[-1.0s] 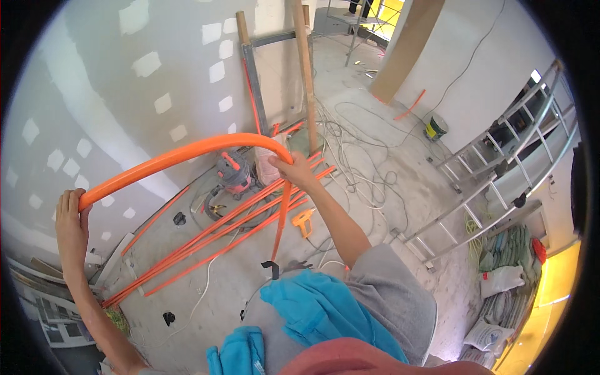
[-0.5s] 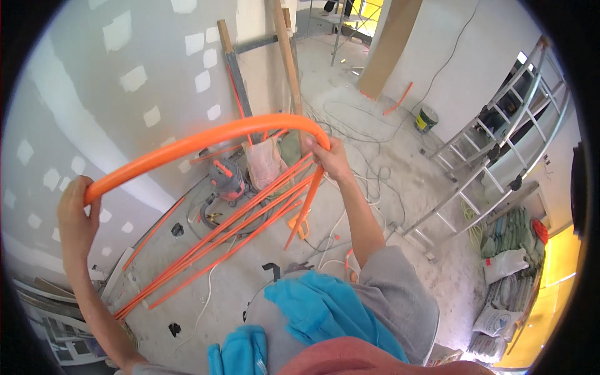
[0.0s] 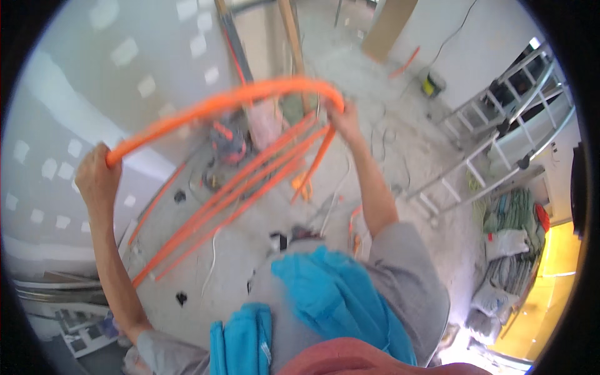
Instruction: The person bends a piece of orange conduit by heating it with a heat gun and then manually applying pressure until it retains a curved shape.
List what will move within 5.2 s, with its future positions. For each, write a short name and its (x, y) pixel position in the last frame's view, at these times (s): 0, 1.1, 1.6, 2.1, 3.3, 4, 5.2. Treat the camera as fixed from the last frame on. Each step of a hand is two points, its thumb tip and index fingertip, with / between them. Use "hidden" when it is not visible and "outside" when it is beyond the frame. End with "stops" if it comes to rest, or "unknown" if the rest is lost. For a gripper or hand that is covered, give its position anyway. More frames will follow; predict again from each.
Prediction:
bent orange conduit pipe: (314, 86) (320, 117) (295, 121) (293, 137) (374, 122) (357, 100) (111, 138)
left hand: (116, 145)/(105, 158) (247, 196)/(229, 179) (229, 198)/(215, 195) (229, 214)/(225, 219) (258, 233)/(252, 221) (296, 183)/(287, 167) (91, 107)/(100, 102)
right hand: (324, 100)/(327, 109) (334, 34)/(341, 48) (358, 32)/(359, 51) (346, 51)/(354, 62) (366, 137)/(365, 150) (349, 137)/(351, 134) (338, 263)/(339, 267)

